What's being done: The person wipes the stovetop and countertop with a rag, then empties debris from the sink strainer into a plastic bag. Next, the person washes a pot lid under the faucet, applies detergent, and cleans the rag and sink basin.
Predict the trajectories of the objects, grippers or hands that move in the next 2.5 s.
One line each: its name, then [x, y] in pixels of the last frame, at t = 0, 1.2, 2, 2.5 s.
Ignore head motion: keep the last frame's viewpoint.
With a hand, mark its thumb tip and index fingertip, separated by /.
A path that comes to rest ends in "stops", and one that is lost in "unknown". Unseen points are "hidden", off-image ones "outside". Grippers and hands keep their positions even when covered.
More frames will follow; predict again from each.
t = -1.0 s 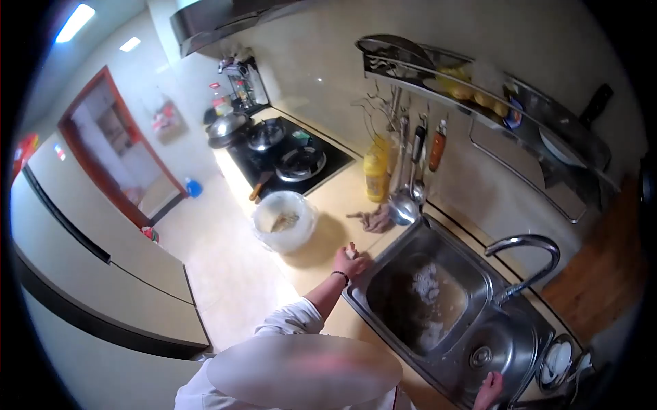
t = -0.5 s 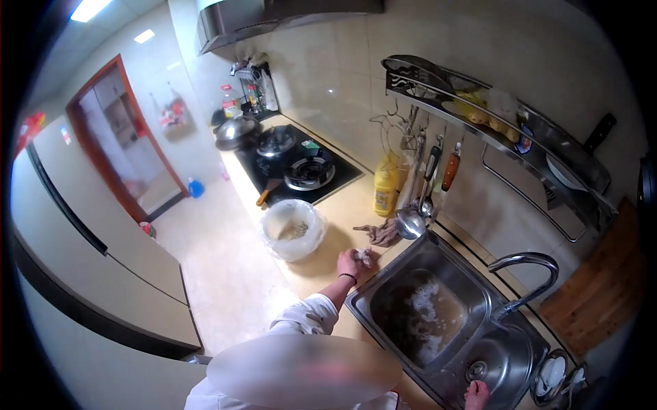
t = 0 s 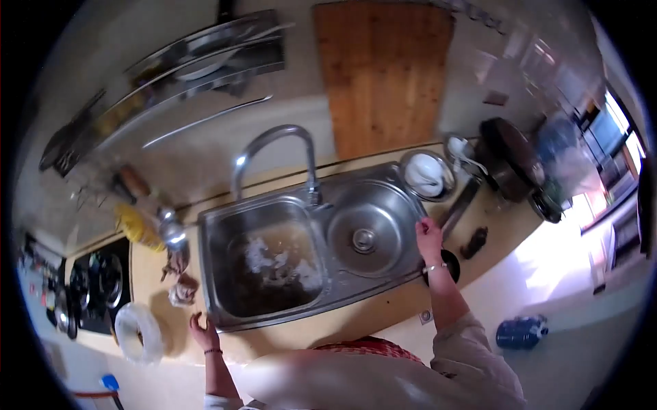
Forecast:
long narrow metal grease tray: [455, 214] [450, 246] [318, 180] [280, 215]
left hand: [208, 318]/[198, 312] [247, 321]/[246, 318] [224, 358]/[224, 354] [139, 358]/[136, 366]
right hand: [419, 226]/[422, 223] [438, 272]/[436, 269] [352, 251]/[362, 244] [330, 267]/[338, 258]

